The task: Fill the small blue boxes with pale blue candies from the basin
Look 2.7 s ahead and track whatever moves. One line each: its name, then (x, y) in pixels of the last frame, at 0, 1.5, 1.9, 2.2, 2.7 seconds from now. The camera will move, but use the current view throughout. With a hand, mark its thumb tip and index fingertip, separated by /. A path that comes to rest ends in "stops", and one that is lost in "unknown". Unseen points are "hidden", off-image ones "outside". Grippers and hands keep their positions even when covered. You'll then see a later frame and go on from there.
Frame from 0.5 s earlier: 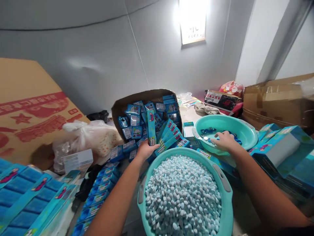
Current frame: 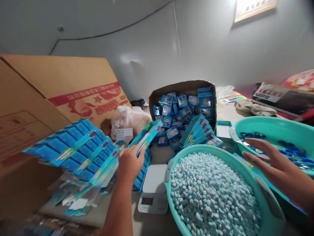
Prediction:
long blue cardboard display tray: (146, 137) (132, 161) stops
left hand: (144, 148)/(144, 145) (206, 173)/(200, 160) (196, 167)/(197, 163) (195, 166)/(196, 162) (192, 164)/(195, 161)

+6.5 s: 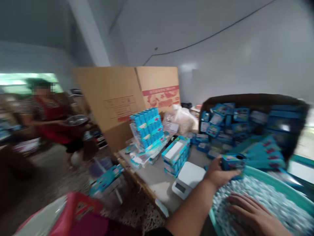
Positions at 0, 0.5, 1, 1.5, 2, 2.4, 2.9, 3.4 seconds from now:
small blue candy box: (233, 163) (237, 163) (239, 166) (245, 173) (245, 173) (246, 172) (244, 169) (238, 172)
handful of pale blue candies: hidden hidden hidden hidden hidden (274, 201) (284, 188) (283, 193)
left hand: (245, 174)/(236, 163) (242, 174)/(236, 163) (246, 176)/(239, 165) (247, 179)/(242, 166) (249, 181)/(242, 167) (253, 182)/(241, 165) (250, 177)/(240, 164) (245, 177)/(228, 160)

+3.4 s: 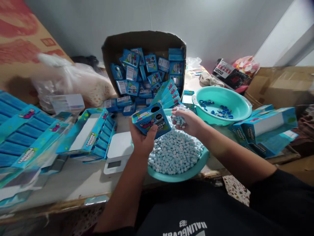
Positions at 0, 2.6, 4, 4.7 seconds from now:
small blue candy box: (152, 122) (165, 118) stops
handful of pale blue candies: (179, 119) hidden (181, 103) hidden
left hand: (156, 124)/(143, 115) (161, 125)/(162, 119) (161, 126)/(161, 121) (161, 125)/(160, 121)

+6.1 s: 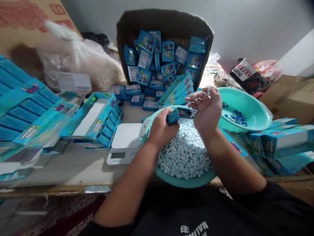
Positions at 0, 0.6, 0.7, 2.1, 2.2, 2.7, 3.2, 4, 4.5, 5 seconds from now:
small blue candy box: (179, 115) (181, 118) (180, 117) (171, 113) (171, 112) (172, 112) (172, 113) (171, 112) (173, 113) (175, 114)
handful of pale blue candies: hidden hidden hidden hidden hidden hidden hidden hidden (189, 123) (198, 102)
left hand: (174, 123)/(175, 118) (176, 125)/(176, 119) (176, 125)/(176, 119) (172, 122)/(170, 116) (171, 121)/(168, 116) (170, 121)/(168, 115) (171, 121)/(168, 115) (170, 121)/(167, 115) (171, 122)/(169, 115) (171, 122)/(171, 117)
right hand: (210, 87)/(204, 92) (222, 76)/(200, 91) (223, 76)/(199, 91) (206, 85)/(187, 112) (206, 86)/(184, 111) (180, 105)/(181, 106) (178, 101)/(183, 111) (182, 142)/(181, 125) (183, 125)/(182, 120) (191, 90)/(193, 90)

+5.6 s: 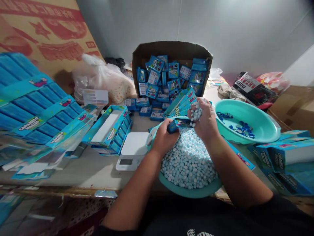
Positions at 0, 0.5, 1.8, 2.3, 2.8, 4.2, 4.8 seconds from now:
small blue candy box: (179, 125) (179, 124) (176, 122) (181, 123) (178, 124) (144, 118) (134, 137)
handful of pale blue candies: (196, 113) (195, 116) (192, 119) (188, 121) hidden hidden hidden
left hand: (177, 133)/(176, 129) (177, 133)/(176, 129) (179, 132)/(176, 125) (182, 130)/(176, 125) (182, 130)/(177, 125) (152, 123)/(137, 114) (133, 148)/(120, 142)
right hand: (198, 99)/(198, 101) (195, 102)/(195, 105) (202, 104)/(203, 107) (195, 109)/(196, 111) (188, 113)/(189, 114) (177, 145)/(177, 128) (163, 152)/(159, 143)

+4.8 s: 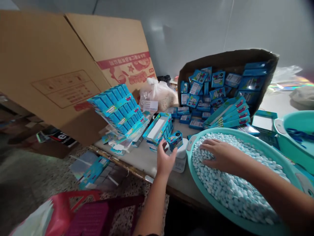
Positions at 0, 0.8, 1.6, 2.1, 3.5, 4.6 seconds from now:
small blue candy box: (175, 140) (175, 140) (175, 141) (151, 130) (174, 141) (175, 141)
left hand: (174, 148)/(164, 141) (170, 172)/(168, 166) (176, 146)/(170, 136) (156, 136)/(140, 119) (172, 142)/(174, 136) (135, 160)/(133, 158)
right hand: (202, 160)/(197, 150) (207, 161)/(204, 158) (209, 162)/(203, 156) (208, 162)/(202, 154) (206, 161)/(203, 154) (213, 161)/(207, 156)

